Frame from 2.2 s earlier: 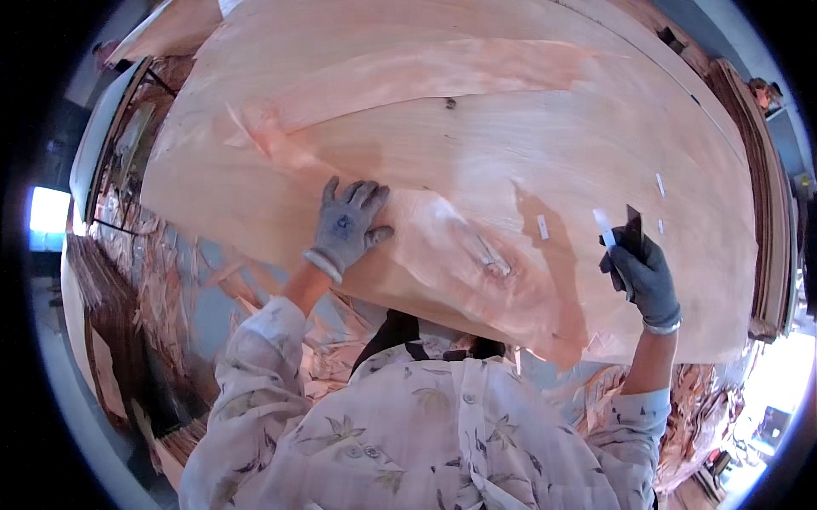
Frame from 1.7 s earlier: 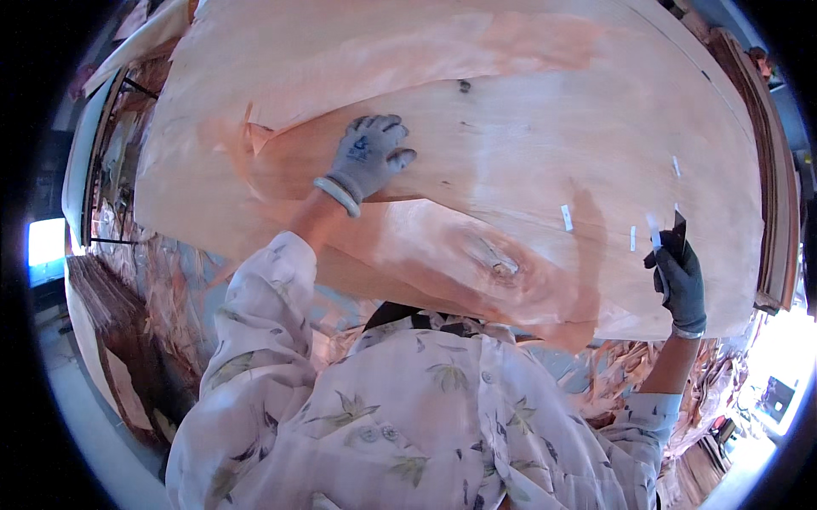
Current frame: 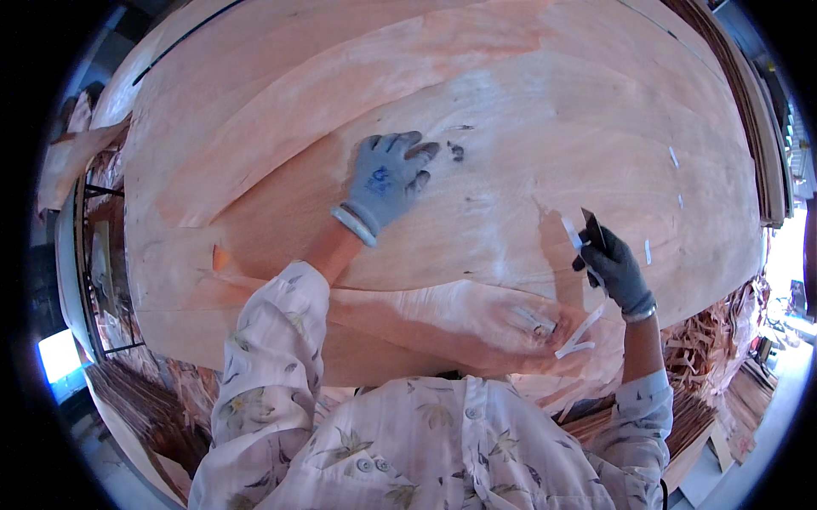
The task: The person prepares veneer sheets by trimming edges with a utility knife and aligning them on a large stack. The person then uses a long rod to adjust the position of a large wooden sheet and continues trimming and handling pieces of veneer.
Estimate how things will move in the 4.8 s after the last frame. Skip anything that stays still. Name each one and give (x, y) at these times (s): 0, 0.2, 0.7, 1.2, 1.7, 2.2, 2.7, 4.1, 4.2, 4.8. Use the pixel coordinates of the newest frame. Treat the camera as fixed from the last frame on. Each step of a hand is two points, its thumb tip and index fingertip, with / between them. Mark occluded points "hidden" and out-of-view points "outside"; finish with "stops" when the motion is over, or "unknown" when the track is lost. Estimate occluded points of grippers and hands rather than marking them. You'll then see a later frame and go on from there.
black utility knife: (594, 232) (581, 223) (587, 212) (645, 251) (553, 236) (572, 263) (548, 352) (526, 140) (525, 134) (456, 143)
long white perforated tape strip: (597, 303) (594, 299) (587, 303) (527, 289) stops
wide veneer offcut with a large knot: (453, 319) (453, 319) (451, 315) (368, 238) (357, 270) (203, 176) (507, 124) (470, 127) (467, 126) (457, 128)
left hand: (421, 174)/(434, 150) (400, 148)/(399, 130) (378, 310)/(370, 293) (195, 248)/(196, 232) (169, 300)/(168, 279) (112, 305)/(105, 289) (322, 152)/(324, 133) (428, 126)/(435, 95) (425, 142)/(430, 118) (422, 137)/(408, 123)
right hand: (586, 251)/(579, 238) (577, 231)/(582, 227) (580, 229)/(597, 226) (635, 260)/(634, 260) (561, 248)/(547, 229) (581, 278)/(566, 267) (567, 362)/(547, 348) (528, 149)/(525, 138) (531, 146)/(528, 137) (476, 155)/(473, 144)

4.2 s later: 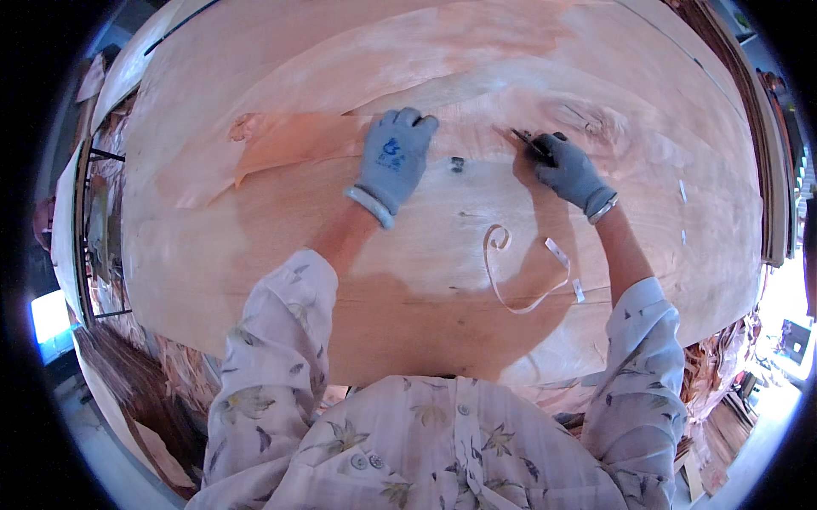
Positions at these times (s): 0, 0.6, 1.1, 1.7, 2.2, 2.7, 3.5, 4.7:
black utility knife: (530, 144) (456, 146) (538, 111) (540, 160) (521, 96) (484, 88) (511, 157) (483, 125)
wide veneer offcut with a large knot: (472, 127) (457, 127) (461, 128) (472, 131) (469, 129) (489, 120) (482, 192) (178, 288)
left hand: (424, 142)/(432, 117) (422, 136)/(409, 120) (439, 137)/(408, 120) (441, 140)/(411, 123) (435, 140)/(407, 113) (408, 134)/(390, 112) (422, 142)/(414, 128) (154, 313)/(145, 297)
right hand: (534, 157)/(533, 147) (476, 161)/(474, 149) (552, 131)/(551, 122) (546, 172)/(552, 164) (532, 107)/(522, 86) (501, 111)/(501, 98) (514, 176)/(506, 164) (489, 147)/(483, 139)

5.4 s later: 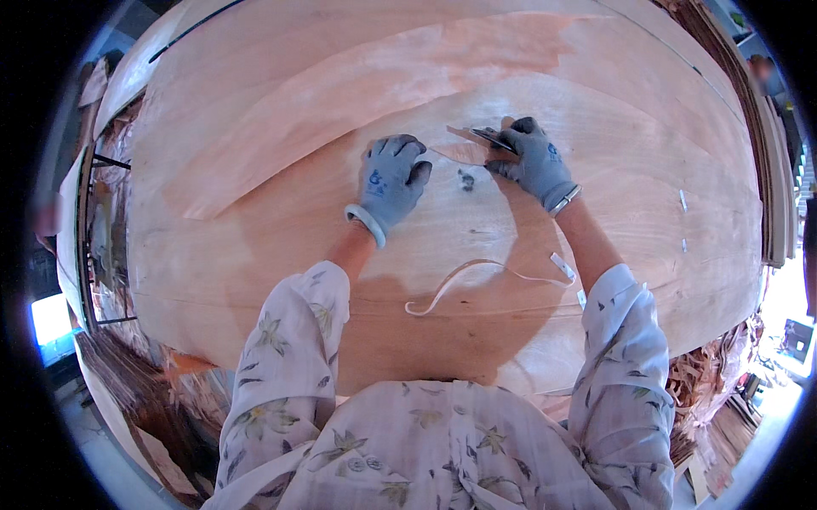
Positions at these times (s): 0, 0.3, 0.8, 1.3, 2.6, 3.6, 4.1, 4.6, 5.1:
black utility knife: (494, 139) (487, 158) (492, 217) (462, 134) (494, 206) (491, 174) (487, 177) (604, 227) (581, 261)
leaf-shaped pink veneer patch: (462, 152) (452, 148) (463, 203) (473, 210) (466, 205) (473, 151) (467, 154) (488, 159) (483, 155)
left hand: (424, 167)/(422, 155) (426, 167)/(423, 155) (425, 167)/(424, 154) (427, 167)/(426, 154) (423, 164)/(426, 153) (420, 164)/(428, 140) (425, 170)/(431, 151) (434, 173)/(441, 149) (440, 178)/(435, 154)
right hand: (496, 166)/(499, 140) (506, 164)/(504, 151) (489, 215)/(492, 194) (465, 150)/(472, 136) (493, 227)/(506, 208) (519, 171)/(511, 154) (507, 179)/(501, 163) (596, 238)/(593, 236) (575, 280)/(582, 279)

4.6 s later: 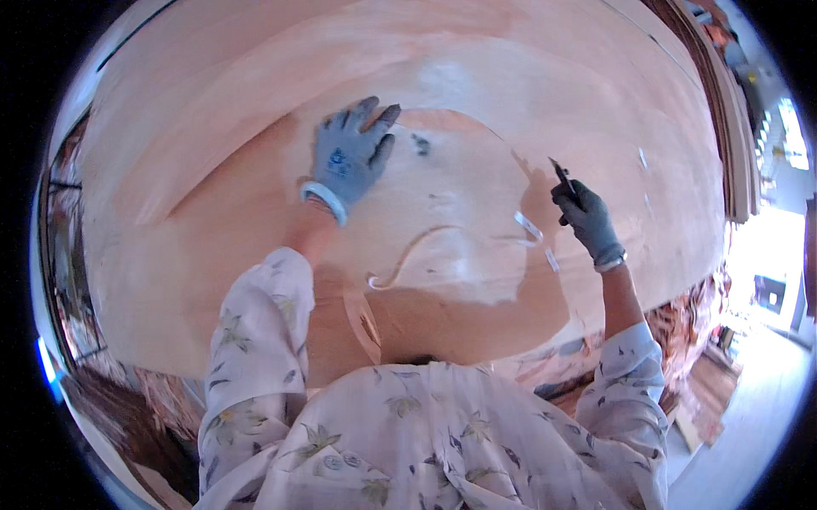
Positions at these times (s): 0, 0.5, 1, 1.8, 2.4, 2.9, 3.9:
black utility knife: (566, 182) (544, 219) (624, 219) (564, 223) (511, 116) (519, 126) (495, 133)
long white perforated tape strip: (447, 228) (447, 228) (447, 228) (474, 242) (450, 194) (454, 196) (443, 200)
leaf-shaped pink veneer patch: (440, 121) (436, 117) (441, 118) (451, 116) (458, 115) (460, 117) hidden
left hand: (385, 140)/(391, 114) (391, 145)/(385, 120) (402, 153)/(403, 119) unknown
right hand: (558, 194)/(555, 193) (540, 238)/(547, 236) (625, 200)/(617, 198) (549, 241)/(547, 237) (492, 127)/(489, 124) (498, 130)/(490, 126) (487, 145)/(487, 142)

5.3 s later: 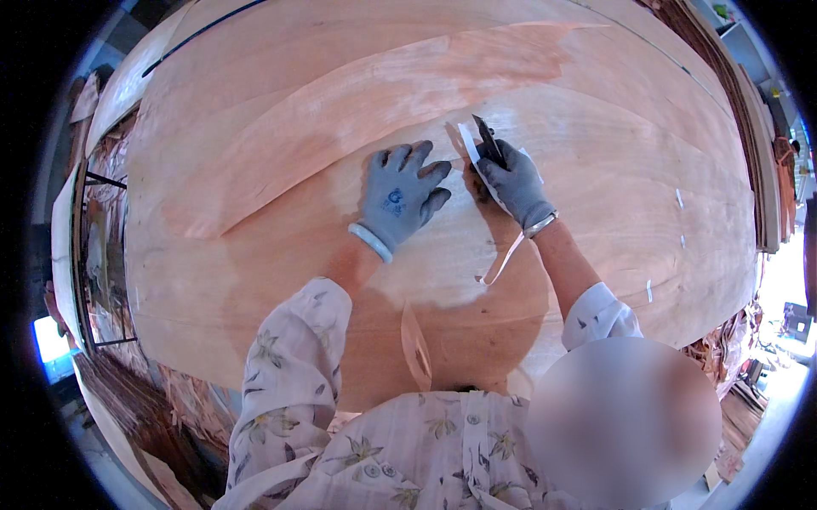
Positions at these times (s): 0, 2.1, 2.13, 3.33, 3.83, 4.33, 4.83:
black utility knife: (489, 143) (262, 468) (255, 464) (166, 306) (183, 315) stops
long white perforated tape strip: (513, 246) (258, 479) (250, 479) (124, 360) (118, 316) (125, 277) (149, 248)
left hand: (443, 195)/(443, 169) (255, 485)/(257, 481) (243, 488)/(244, 484) (127, 365)/(125, 359) (117, 329)/(117, 325) (123, 281)/(127, 279) (147, 254)/(149, 256)
right hand: (481, 161)/(479, 153) (270, 480)/(259, 469) (264, 476)/(255, 466) (168, 312)/(162, 297) (181, 318)/(183, 304) (180, 322)/(183, 309) (177, 325)/(182, 311)

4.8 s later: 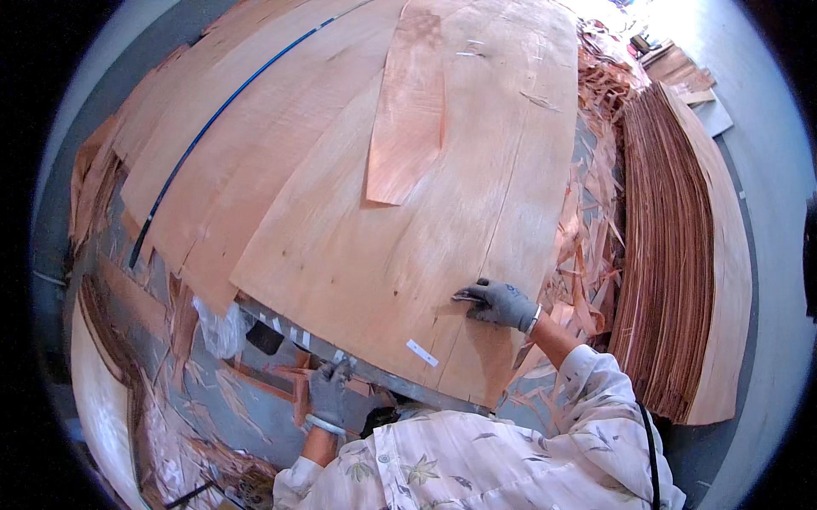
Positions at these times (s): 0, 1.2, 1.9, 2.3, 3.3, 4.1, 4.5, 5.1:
black utility knife: (470, 298) (394, 276) (365, 292) (384, 286) (419, 308) (392, 341) (370, 366) (402, 353)
long plain pink veneer strip: (408, 108) (362, 209) (336, 233) (350, 229) (223, 157) (214, 148) (212, 101) (195, 223)
small narrow veneer sliver: hidden hidden hidden hidden (411, 287) (384, 329) (361, 352) (369, 341)
left hand: (345, 365)/(348, 369) (299, 296)/(309, 283) (342, 284)/(358, 277) (365, 290)/(371, 289) (240, 187)/(245, 186) (220, 178)/(225, 172) (218, 205)/(220, 199) (373, 350)/(377, 352)
right hand: (473, 314)/(460, 296) (366, 292)/(381, 281) (352, 304)/(358, 299) (372, 299)/(377, 291) (396, 326)/(394, 318) (386, 350)/(390, 344) (357, 382)/(358, 367) (388, 376)/(383, 366)

